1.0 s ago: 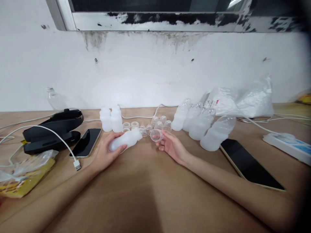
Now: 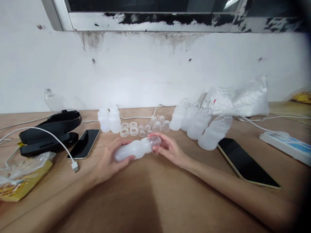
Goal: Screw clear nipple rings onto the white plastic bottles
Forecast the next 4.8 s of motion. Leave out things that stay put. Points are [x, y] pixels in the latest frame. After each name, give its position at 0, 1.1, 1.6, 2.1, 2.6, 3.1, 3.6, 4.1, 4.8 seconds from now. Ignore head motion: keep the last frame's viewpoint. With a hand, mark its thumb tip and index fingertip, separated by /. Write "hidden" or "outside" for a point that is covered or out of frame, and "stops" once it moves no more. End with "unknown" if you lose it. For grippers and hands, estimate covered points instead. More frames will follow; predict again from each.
white plastic bottle: [132, 150] [186, 125] stops
clear dome cap: [155, 142] [192, 111] [193, 110] stops
translucent screw ring: [134, 131] [134, 131] [134, 131] [134, 131] [133, 138] [137, 142] [136, 141] [139, 146] [138, 144]
clear silicone nipple: [142, 133] [142, 133] [142, 133] [141, 132] [143, 136] [138, 141] [136, 141] [139, 148] [138, 148]
left hand: [134, 155]/[133, 144] [133, 150]/[134, 140] [137, 152]/[140, 146] [135, 136]/[135, 132] [135, 143]/[132, 134] [139, 149]/[135, 141] [139, 147]/[137, 136] [138, 146]/[138, 144] [138, 147]/[136, 147]
right hand: [152, 147]/[149, 138] [185, 115]/[191, 112] [160, 128]/[157, 121] [142, 136]/[139, 127] [144, 139]/[142, 130] [146, 144]/[135, 134] [140, 139]/[138, 135] [139, 143]/[139, 143] [140, 145]/[140, 143]

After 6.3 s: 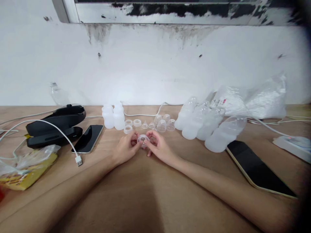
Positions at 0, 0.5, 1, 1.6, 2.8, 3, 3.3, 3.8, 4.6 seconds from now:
white plastic bottle: [119, 118] [119, 118] [119, 118] [119, 118] [121, 125] [130, 138] [131, 139] [134, 145] [133, 144]
translucent screw ring: [143, 140] [143, 141] [141, 143] [142, 144] [146, 136] [150, 135] [151, 135] [150, 141] [149, 142]
clear silicone nipple: [143, 142] [144, 144] [141, 144] [142, 145] [149, 134] [152, 134] [153, 135] [155, 139] [154, 141]
left hand: [144, 141]/[141, 139] [143, 143]/[141, 141] [144, 146]/[141, 140] [141, 146]/[141, 145] [127, 128]/[121, 112] [135, 143]/[131, 128] [136, 146]/[133, 133] [136, 153]/[136, 140] [133, 151]/[135, 137]
right hand: [144, 141]/[146, 138] [145, 141]/[146, 140] [143, 147]/[144, 141] [143, 148]/[143, 142] [148, 139]/[145, 133] [152, 138]/[150, 129] [155, 140]/[153, 130] [152, 149]/[149, 134] [152, 151]/[146, 137]

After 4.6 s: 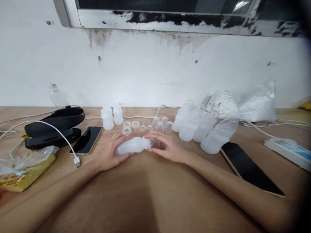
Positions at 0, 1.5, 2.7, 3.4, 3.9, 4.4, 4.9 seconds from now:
white plastic bottle: [131, 146] [130, 139] [132, 146] [144, 156] [202, 140] [200, 136] [201, 135]
clear dome cap: [159, 127] [161, 131] [155, 136] [172, 146] [213, 122] [210, 118] [212, 117]
translucent screw ring: [147, 144] [142, 133] [146, 140] [161, 149] hidden hidden hidden
clear silicone nipple: [152, 142] [147, 131] [152, 138] hidden hidden hidden hidden
left hand: [132, 152]/[134, 139] [130, 145]/[129, 133] [132, 151]/[131, 138] [144, 168]/[142, 145] [144, 168]/[146, 151] [143, 167]/[146, 153] [143, 177]/[149, 174]
right hand: [150, 152]/[144, 138] [161, 132]/[160, 127] [154, 143]/[150, 130] [166, 157]/[160, 140] [201, 132]/[209, 121] [196, 124]/[206, 111] [150, 135]/[154, 129]

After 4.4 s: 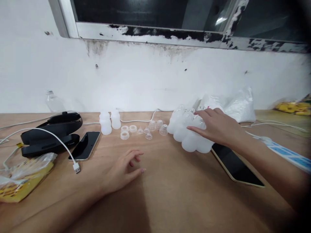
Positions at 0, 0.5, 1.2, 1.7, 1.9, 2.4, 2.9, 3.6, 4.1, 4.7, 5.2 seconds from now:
translucent screw ring: [125, 135] [125, 135] [132, 142] [136, 142] [139, 142] [140, 145] stops
clear silicone nipple: [149, 135] [149, 134] [146, 137] [139, 141] [139, 143] [139, 148] [141, 148] [140, 148] [140, 150] [141, 146] [140, 149]
left hand: [142, 169]/[144, 155] [143, 178]/[148, 175] [132, 145]/[132, 142] [139, 147]/[136, 138] [140, 148]/[137, 139] [139, 143]/[138, 143] [142, 149]/[137, 146] [140, 145]/[137, 144] [139, 144]/[138, 147] [141, 146]/[139, 144] [137, 145]/[137, 145]
right hand: [189, 127]/[196, 115] [147, 138]/[151, 132] [149, 139]/[146, 133] [144, 148]/[134, 143] [143, 144]/[138, 135] [139, 142]/[138, 143] [140, 148]/[141, 143] [139, 145]/[141, 143] [141, 143]/[140, 145] [139, 147]/[141, 142] [138, 146]/[139, 143]

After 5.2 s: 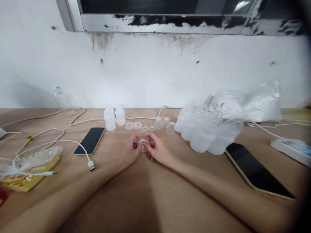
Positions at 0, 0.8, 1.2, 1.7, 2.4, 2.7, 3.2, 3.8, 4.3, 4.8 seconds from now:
white plastic bottle: [110, 120] [129, 127] [140, 132] [136, 145] [141, 140] [141, 139] [148, 140] [142, 135] [139, 133] [144, 139]
clear dome cap: [171, 127] [171, 127] [171, 127] [171, 127] [171, 127] [171, 127] [171, 127] [171, 127] [168, 130] [158, 128]
translucent screw ring: [143, 143] [145, 143] [156, 129] [152, 140] [155, 140] [154, 139] [158, 142] [152, 135] [148, 127] [154, 133]
clear silicone nipple: [144, 147] [148, 141] [158, 129] [157, 139] [161, 141] [160, 138] [159, 137] [158, 136] [154, 125] [157, 128]
right hand: [142, 144]/[144, 141] [148, 145]/[145, 139] [157, 134]/[155, 124] [154, 147]/[147, 134] [154, 130]/[154, 144] [153, 143]/[149, 135] [152, 134]/[149, 144] [160, 123]/[154, 135] [165, 131]/[167, 126] [162, 125]/[157, 121]

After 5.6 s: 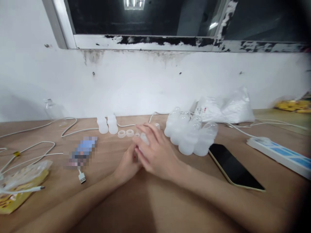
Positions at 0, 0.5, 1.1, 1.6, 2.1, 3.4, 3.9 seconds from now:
white plastic bottle: [143, 139] [165, 130] stops
clear dome cap: [161, 124] [168, 119] stops
translucent screw ring: [130, 133] [130, 133] [130, 133] [129, 133] [128, 143] [133, 148] [134, 149]
clear silicone nipple: [138, 134] [138, 134] [138, 134] [137, 135] [137, 135] [134, 148] [135, 153]
left hand: [147, 154]/[147, 147] [167, 137]/[162, 129] [122, 150]/[126, 145] [131, 138]/[133, 133] [130, 146]/[127, 139] [135, 147]/[133, 146] [134, 147]/[132, 149]
right hand: [140, 149]/[133, 141] [132, 184]/[126, 181] [143, 144]/[140, 139] [137, 137]/[138, 133] [139, 138]/[137, 134] [134, 147]/[129, 141] [134, 146]/[129, 145]

